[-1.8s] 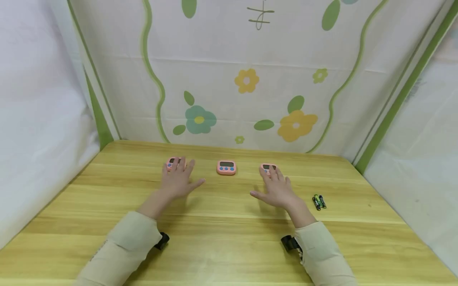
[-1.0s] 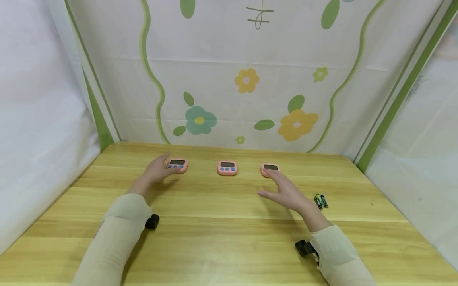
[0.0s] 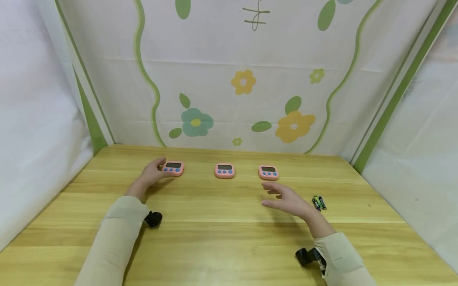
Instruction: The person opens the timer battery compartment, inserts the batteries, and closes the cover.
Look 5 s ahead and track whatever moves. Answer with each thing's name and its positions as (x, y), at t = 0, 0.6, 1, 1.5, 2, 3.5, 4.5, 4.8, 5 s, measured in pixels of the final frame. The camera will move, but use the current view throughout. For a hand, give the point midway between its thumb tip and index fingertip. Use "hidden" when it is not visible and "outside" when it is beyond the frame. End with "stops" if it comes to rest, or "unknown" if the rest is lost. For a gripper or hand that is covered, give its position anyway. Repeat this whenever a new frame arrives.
pink digital timer: (173, 168) (173, 167) (174, 168) (174, 170) (177, 169) (217, 183) (227, 191) stops
left hand: (167, 166) (168, 168) (169, 169) (170, 170) (173, 170) (216, 185) (224, 191) (222, 187) (222, 187)

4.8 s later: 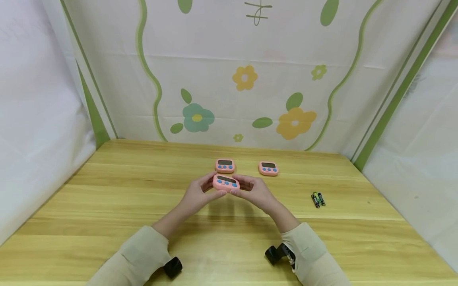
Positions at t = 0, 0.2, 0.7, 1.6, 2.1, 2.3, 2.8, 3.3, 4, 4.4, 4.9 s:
pink digital timer: (226, 184) (226, 184) (226, 183) (226, 184) (227, 189) (227, 191) (228, 196) stops
pink battery cover: hidden hidden hidden (234, 184) (235, 188) (235, 190) (236, 195) stops
left hand: (222, 182) (222, 182) (221, 182) (219, 181) (221, 186) (221, 189) (222, 193) stops
right hand: (231, 185) (230, 186) (231, 180) (233, 179) (233, 183) (233, 186) (232, 190) stops

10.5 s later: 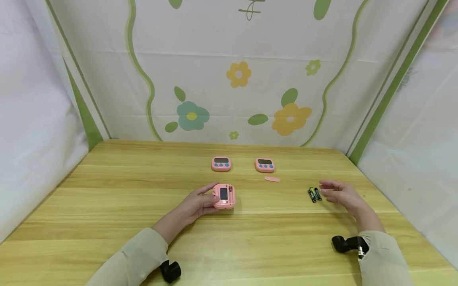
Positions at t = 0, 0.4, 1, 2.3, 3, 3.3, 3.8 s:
black and green battery: (318, 194) (318, 194) (317, 193) (320, 193) (319, 182) (306, 175) (286, 168)
right hand: (324, 188) (323, 190) (319, 193) (320, 194) (319, 182) (307, 176) (287, 169)

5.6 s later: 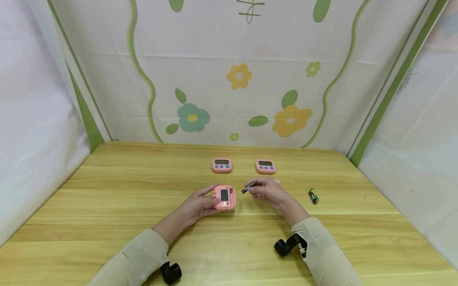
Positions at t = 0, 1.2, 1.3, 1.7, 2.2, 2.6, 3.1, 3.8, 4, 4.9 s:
black and green battery: (248, 188) (237, 191) (235, 191) (233, 191) stops
right hand: (247, 189) (235, 187) (233, 189) (230, 190) stops

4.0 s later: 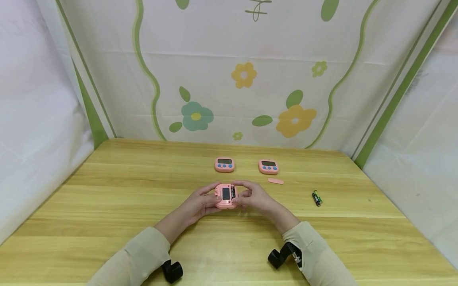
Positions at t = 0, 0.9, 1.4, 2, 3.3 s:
right hand: (231, 193) (232, 193) (241, 185) (270, 174) (282, 182)

